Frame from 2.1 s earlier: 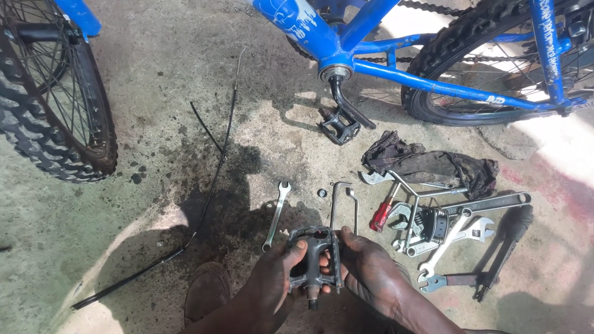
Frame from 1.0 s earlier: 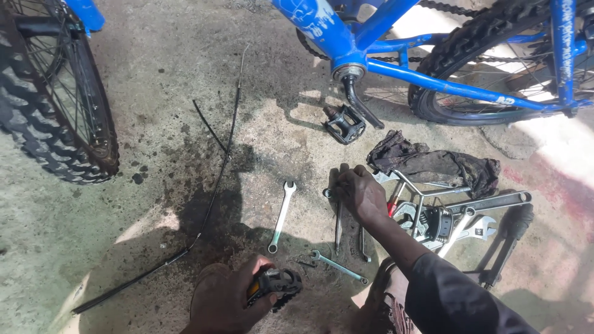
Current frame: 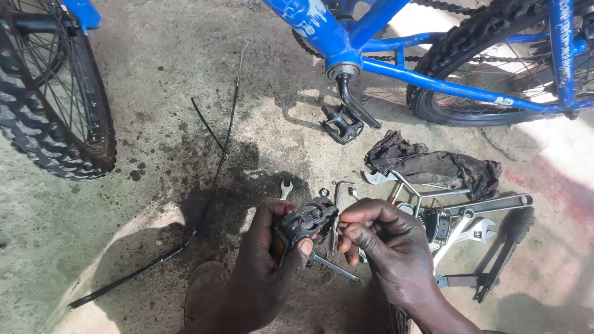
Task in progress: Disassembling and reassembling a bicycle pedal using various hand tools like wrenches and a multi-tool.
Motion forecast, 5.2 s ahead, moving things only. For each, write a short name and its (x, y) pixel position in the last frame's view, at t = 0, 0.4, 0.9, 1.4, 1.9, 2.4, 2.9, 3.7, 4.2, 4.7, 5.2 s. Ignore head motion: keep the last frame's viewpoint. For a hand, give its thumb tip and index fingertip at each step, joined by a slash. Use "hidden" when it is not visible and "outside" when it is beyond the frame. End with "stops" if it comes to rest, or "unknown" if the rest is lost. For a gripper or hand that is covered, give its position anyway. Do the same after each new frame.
black bicycle pedal with orange reflector: (303, 225) (318, 238) (335, 254) (335, 258) (341, 265) (334, 259) (337, 262) (329, 264) (330, 262) (314, 236) (323, 264)
small metal nut: (338, 229) hidden hidden hidden hidden hidden hidden (333, 263) (332, 260) (327, 262) (322, 265)
left hand: (305, 247)/(299, 216) (327, 260)/(320, 221) (335, 274)/(340, 240) (336, 274)/(327, 244) (334, 273)/(332, 259) (335, 273)/(325, 245) (340, 280)/(324, 246) (327, 290)/(318, 245) (329, 281)/(319, 246) (310, 254)/(307, 218) (310, 279)/(317, 250)
right hand: (347, 231)/(343, 221) (340, 245)/(346, 239) (350, 273)/(354, 261) (354, 271)/(358, 262) (363, 281)/(367, 262) (350, 278)/(362, 261) (343, 284)/(348, 269) (359, 293)/(360, 277) (345, 291)/(351, 274) (329, 275)/(318, 243) (336, 273)/(329, 262)

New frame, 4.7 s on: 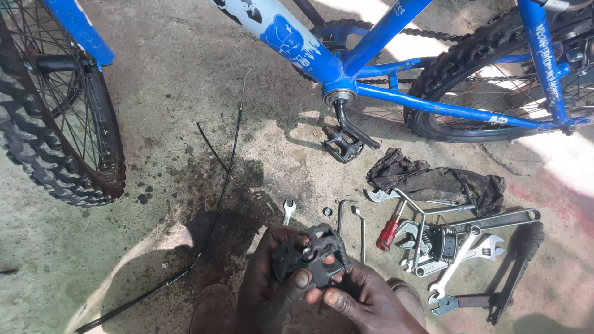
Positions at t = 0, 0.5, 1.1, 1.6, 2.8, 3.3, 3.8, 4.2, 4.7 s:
black bicycle pedal with orange reflector: (310, 257) (319, 285) (330, 290) (307, 271) (305, 266) (326, 290) (324, 301) (322, 303) (323, 311)
left hand: (304, 276)/(302, 240) (302, 301)/(308, 272) (304, 317)/(304, 278) (278, 286)/(279, 265) (282, 281)/(281, 271) (318, 317)/(307, 278) (319, 329)/(303, 287) (316, 322)/(307, 298) (318, 325)/(312, 305)
right hand: (325, 297)/(315, 264) (334, 293)/(327, 283) (334, 297)/(332, 283) (332, 287)/(323, 280) (338, 285)/(343, 275) (330, 293)/(329, 273) (330, 307)/(329, 287) (330, 310)/(328, 291) (329, 313)/(328, 295)

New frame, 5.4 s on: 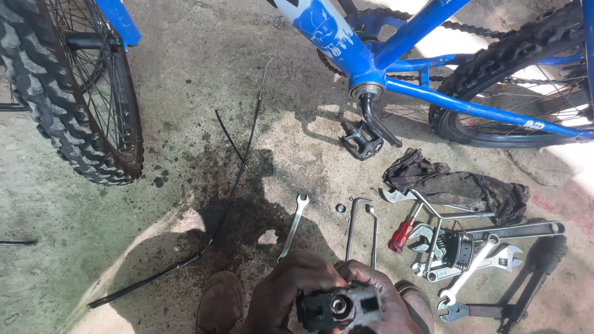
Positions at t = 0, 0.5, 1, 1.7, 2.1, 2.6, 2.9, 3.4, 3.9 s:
black bicycle pedal with orange reflector: (339, 307) (344, 274) (345, 277) (339, 279) (352, 278) (347, 270) (343, 264) (347, 258) (338, 234)
small metal nut: (339, 305) (343, 274) (344, 280) (336, 281) (350, 280) (347, 268) (342, 261) hidden hidden
left hand: (344, 330)/(334, 291) (344, 297)/(296, 250) (348, 285)/(334, 267) (360, 294)/(329, 263) (351, 288)/(332, 270) (352, 295)/(316, 264) (328, 293)/(322, 242) (349, 285)/(342, 277) (347, 266)/(320, 241)
right hand: (346, 311)/(346, 290) (339, 290)/(347, 276) (347, 277)/(359, 265) (351, 295)/(339, 254) (352, 288)/(352, 261) (339, 282)/(343, 251) (333, 273)/(345, 242) (344, 273)/(345, 247) (347, 263)/(350, 242)

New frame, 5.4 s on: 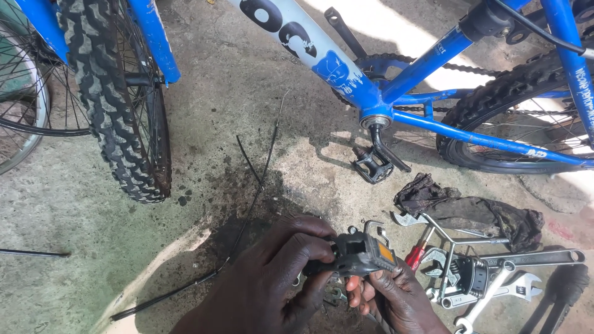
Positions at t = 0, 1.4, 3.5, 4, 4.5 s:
black bicycle pedal with orange reflector: (353, 255) (350, 285) (357, 287) (358, 291) (366, 305)
small metal nut: hidden (343, 283) hidden (357, 291) (364, 305)
left hand: (326, 277)/(321, 263) (335, 313)/(339, 274) (358, 314)/(340, 282) (355, 314)/(347, 283) (352, 324)/(347, 294)

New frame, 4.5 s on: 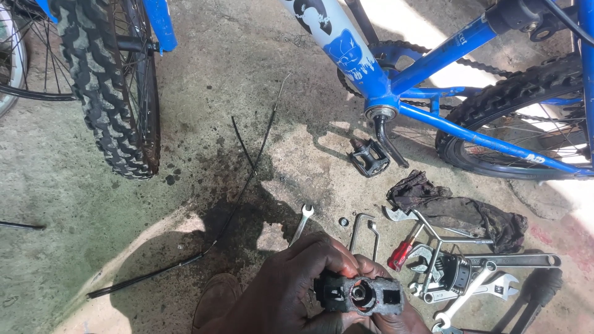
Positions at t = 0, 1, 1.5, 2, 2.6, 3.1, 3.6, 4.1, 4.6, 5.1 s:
black bicycle pedal with orange reflector: (359, 294) (359, 305) (349, 285) (353, 296) (349, 293) (333, 294) (319, 279) (315, 247) (357, 232) (362, 239)
dark greasy rag: (457, 211) (457, 211) (457, 211) (457, 211) (457, 211) (457, 211) (457, 211) (469, 210) (460, 232) (424, 248)
left hand: (352, 313)/(346, 282) (344, 319)/(353, 296) (329, 305)/(339, 273) (335, 311)/(342, 287) (346, 323)/(350, 271) (332, 308)/(336, 292) (326, 322)/(336, 278) (338, 301)/(319, 224) (390, 311)/(354, 207) (394, 307)/(350, 198)
right hand: (367, 297)/(358, 263) (366, 289)/(345, 253) (350, 285)/(352, 273) (344, 289)/(348, 276) (336, 295)/(340, 277) (367, 248)/(339, 247) (357, 255)/(344, 262) (419, 207)/(423, 202) (446, 285)/(457, 286) (385, 320)/(399, 322)

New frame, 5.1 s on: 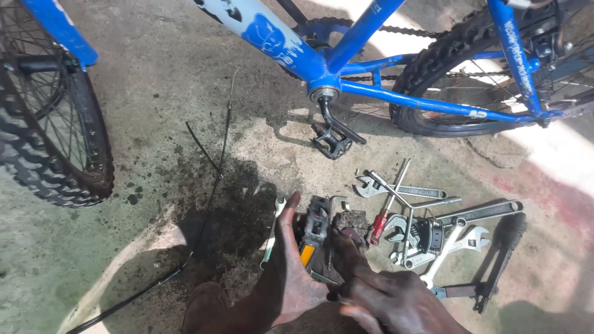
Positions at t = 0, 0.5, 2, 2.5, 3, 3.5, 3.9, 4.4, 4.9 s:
black bicycle pedal with orange reflector: (314, 232) (334, 306) (296, 277) (309, 286) (312, 286) (311, 286) (314, 288) (316, 284) (308, 284)
dark greasy rag: (351, 237) (337, 228) (371, 207) stops
small metal nut: hidden hidden (336, 268) (326, 277) (315, 287) (313, 287) (316, 288) (317, 286) hidden
left hand: (352, 294)/(297, 193) outside/(355, 251) (297, 328)/(289, 248) (306, 321)/(296, 274) (319, 332)/(312, 292) outside/(302, 287) outside/(298, 288) (321, 333)/(300, 290) (321, 325)/(299, 284)
right hand: (343, 310)/(358, 308) (365, 245)/(361, 259) (346, 272)/(341, 264) (334, 292)/(330, 275) (326, 298)/(324, 289) (326, 296)/(321, 287) (332, 297)/(330, 291) (331, 296)/(336, 295) (326, 300)/(325, 292)

